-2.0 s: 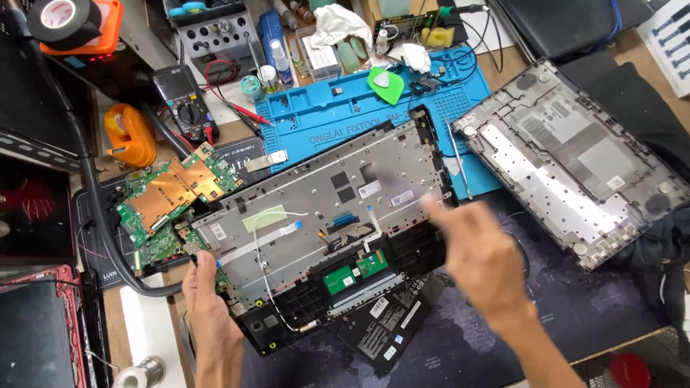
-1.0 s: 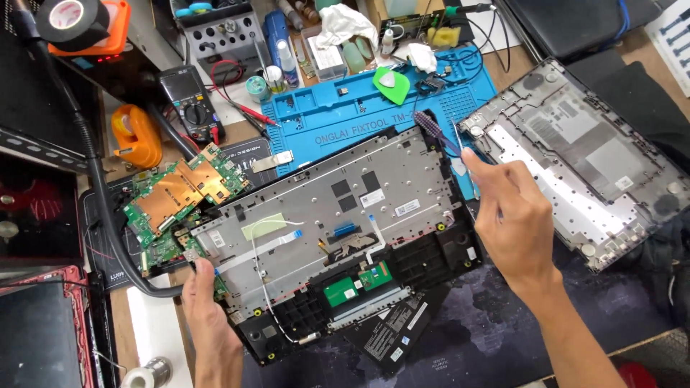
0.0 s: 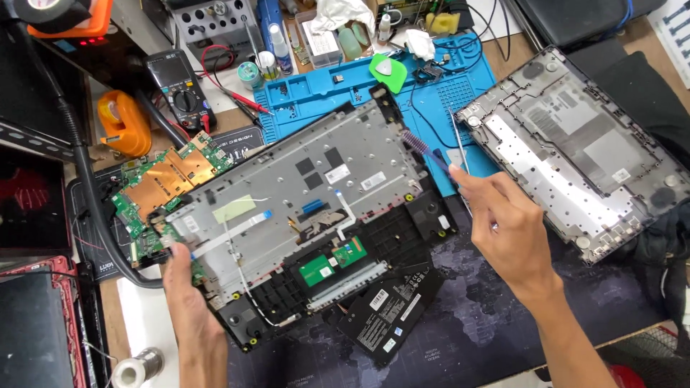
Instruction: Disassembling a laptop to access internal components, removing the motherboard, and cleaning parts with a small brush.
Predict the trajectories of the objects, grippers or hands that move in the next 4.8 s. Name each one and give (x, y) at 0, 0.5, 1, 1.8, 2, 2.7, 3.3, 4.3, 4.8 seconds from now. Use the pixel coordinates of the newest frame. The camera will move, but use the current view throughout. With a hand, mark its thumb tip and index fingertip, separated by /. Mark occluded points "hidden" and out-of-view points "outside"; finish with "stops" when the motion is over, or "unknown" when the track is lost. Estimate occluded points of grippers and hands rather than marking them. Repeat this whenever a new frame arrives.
laptop keyboard top case: (305, 218) (305, 209) (299, 193) (280, 184) (296, 183) (299, 177) (296, 165) (311, 137) (338, 138)
purple toothbrush: (443, 167) (508, 190) (415, 222) (404, 242) (403, 223) (357, 262) (370, 251) (368, 253) (380, 237)
left hand: (177, 246)/(183, 248) (186, 229)/(186, 231) (168, 226)/(174, 224) (157, 230)/(153, 236) (172, 228)/(166, 234) (177, 218)/(180, 221) (178, 216)/(181, 217) (184, 189)/(194, 192) (220, 166)/(232, 151)
right hand: (478, 197)/(455, 166) (476, 211)/(488, 176) (441, 246)/(423, 224) (436, 262)/(412, 242) (430, 251)/(411, 229) (407, 271)/(367, 258) (402, 262)/(378, 246) (399, 269)/(377, 253) (421, 224)/(389, 230)

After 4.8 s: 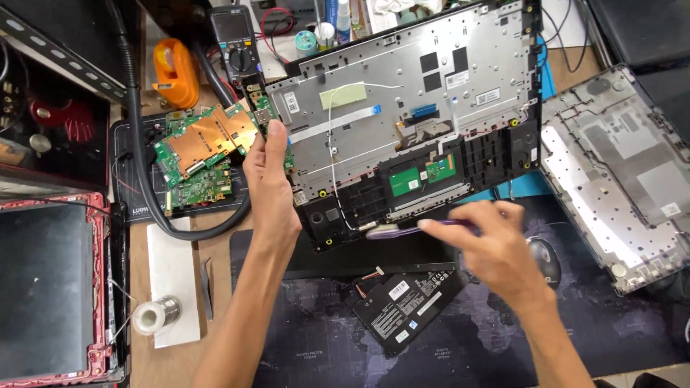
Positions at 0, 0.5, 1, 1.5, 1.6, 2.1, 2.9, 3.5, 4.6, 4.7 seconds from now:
laptop keyboard top case: (401, 121) (393, 116) (384, 114) (337, 108) (331, 109) (336, 111) (348, 110) (323, 126) (293, 130) (292, 132)
purple toothbrush: (418, 228) (385, 233) (394, 224) (445, 193) (469, 192) (423, 214) (374, 229) (555, 202) (538, 206) (514, 207)
left hand: (280, 128)/(292, 116) (269, 133)/(290, 138) (253, 138)/(275, 145) (218, 144)/(234, 133) (215, 153)/(226, 136) (224, 153)/(239, 141) (223, 148)/(239, 143) (171, 142)/(191, 137) (141, 158)/(150, 150) (141, 158)/(152, 154)
right hand: (463, 223)/(429, 223) (424, 224)/(391, 233) (440, 220)/(407, 223) (482, 197)/(452, 194) (499, 192)/(471, 190) (442, 209)/(430, 212) (404, 228)/(377, 233) (552, 212)/(564, 206) (536, 212)/(540, 205) (527, 216)/(523, 206)

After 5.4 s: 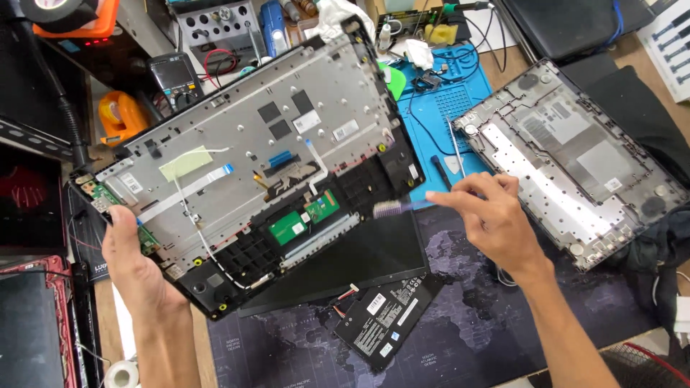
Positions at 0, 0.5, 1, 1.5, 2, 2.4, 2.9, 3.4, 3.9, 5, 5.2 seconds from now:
laptop keyboard top case: (257, 167) (268, 175) (279, 181) (276, 182) (286, 183) (286, 179) (279, 182) (280, 181) (273, 177) (289, 161) (289, 158)
purple toothbrush: (425, 204) (403, 195) (411, 187) (404, 192) (405, 199) (376, 220) (407, 196) (413, 199) (439, 205) (330, 254) (340, 242)
left hand: (118, 208)/(121, 213) (145, 228)/(149, 230) (155, 230)/(159, 231) (156, 234)/(156, 238) (162, 244)/(170, 234) (161, 235)/(165, 236) (153, 238)/(157, 241) (156, 237)/(166, 248) (149, 245)/(171, 274) (173, 223)/(191, 258) (177, 219)/(193, 256)
right hand: (467, 204)/(431, 193) (411, 215)/(406, 196) (422, 211)/(416, 191) (417, 216)/(412, 199) (418, 221)/(406, 212) (395, 244)/(382, 235) (427, 218)/(415, 203) (430, 221)/(417, 209) (444, 227)/(444, 211) (361, 271)/(336, 258) (363, 260)/(347, 244)

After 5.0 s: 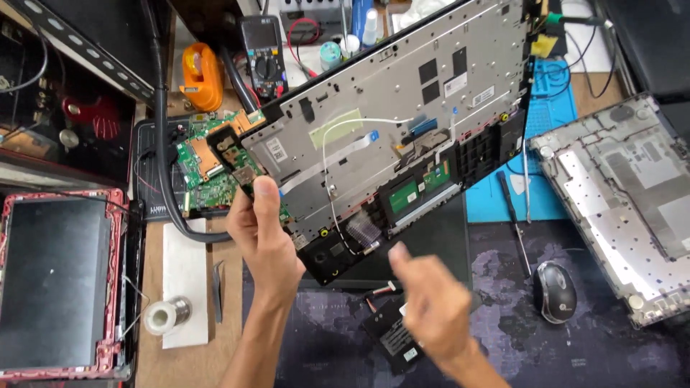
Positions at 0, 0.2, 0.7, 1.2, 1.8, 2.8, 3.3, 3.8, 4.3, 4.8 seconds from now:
laptop keyboard top case: (383, 145) (384, 142) (389, 142) (388, 153) (398, 177) (434, 264) (443, 314) (454, 320) (438, 309) (439, 312)
purple toothbrush: (388, 247) (402, 238) (397, 256) (410, 242) (435, 250) (479, 215) (409, 203) (401, 213) (415, 214) (400, 220)
left hand: (262, 183)/(266, 221) (266, 180)/(269, 220) (270, 177)/(282, 209) (266, 185)/(281, 200) (286, 193)/(302, 181) (321, 230)/(342, 228) (344, 257)/(331, 228) (356, 259)/(342, 234) (342, 255)/(326, 230) (348, 255)/(333, 229)
right hand: (415, 271)/(395, 252) (420, 261)/(409, 241) (424, 277)/(407, 258) (435, 261)/(419, 241) (450, 273)/(442, 252) (513, 234)/(504, 212) (439, 201)/(418, 194) (427, 211)/(406, 207) (451, 219)/(426, 209) (430, 223)/(408, 211)

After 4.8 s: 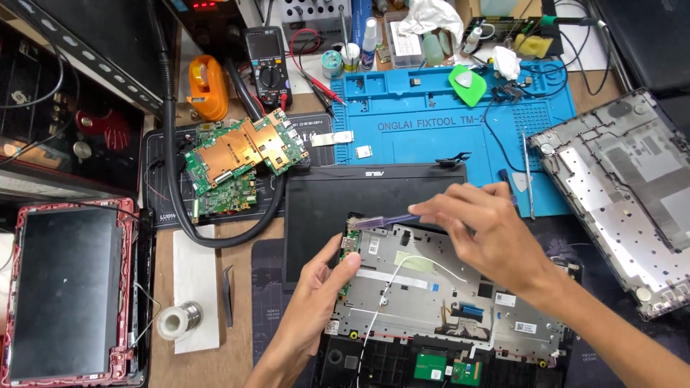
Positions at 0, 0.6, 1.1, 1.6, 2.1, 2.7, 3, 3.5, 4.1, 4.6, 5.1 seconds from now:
laptop keyboard top case: (447, 308) (431, 294) (405, 286) (384, 276) (376, 270) (368, 265) (360, 259) (367, 256) (348, 274) (336, 269) (337, 239)
purple toothbrush: (405, 219) (430, 210) (467, 202) (487, 192) (510, 184) (515, 185) (513, 183) (538, 200) (498, 206) stops
left hand: (356, 254)/(339, 231) (334, 244)/(314, 225) (305, 241)/(284, 228) (278, 233)/(256, 220) (270, 229)/(257, 211) (265, 231)/(237, 223) (257, 230)/(226, 224) (247, 226)/(234, 219) (229, 231)/(226, 218) (221, 233)/(223, 216) (225, 224)/(220, 218)
right hand: (435, 221)/(413, 210) (461, 213)/(440, 201) (491, 209)/(476, 197) (508, 192)/(495, 189) (531, 187)/(517, 179) (534, 195)/(524, 180) (536, 197)/(524, 179) (543, 213)/(539, 192) (498, 222)/(501, 215) (498, 226)/(499, 220) (497, 228)/(501, 223)

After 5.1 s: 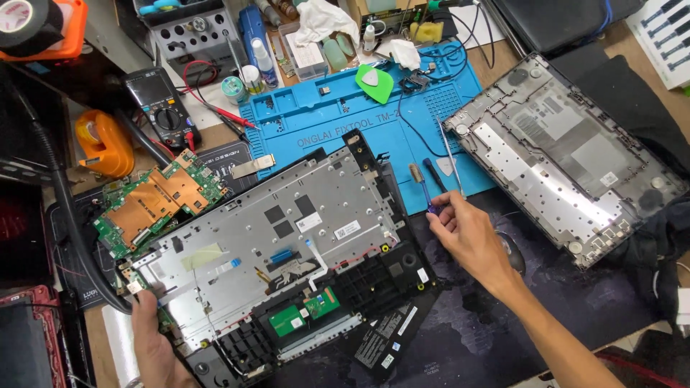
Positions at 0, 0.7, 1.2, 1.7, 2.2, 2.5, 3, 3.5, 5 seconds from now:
laptop keyboard top case: (280, 267) (299, 246) (310, 243) (294, 249) (296, 254) (289, 266) (308, 242) (309, 241) (283, 260)
purple toothbrush: (428, 198) (413, 201) (406, 200) stops
left hand: (145, 290)/(145, 281) (173, 269)/(159, 274) (183, 269)/(173, 265) (149, 290)/(145, 279) (145, 302)/(131, 281) (84, 332)/(132, 287) (93, 339)/(39, 343) (63, 339)/(7, 346) (132, 323)/(146, 307)
right hand: (429, 218)/(433, 211) (422, 217)/(423, 201) (432, 203)/(419, 202) (392, 187)/(399, 177) (390, 187)/(372, 189) (390, 183)/(377, 190) (391, 175)/(380, 181) (390, 177)/(377, 176) (409, 195)/(387, 171)

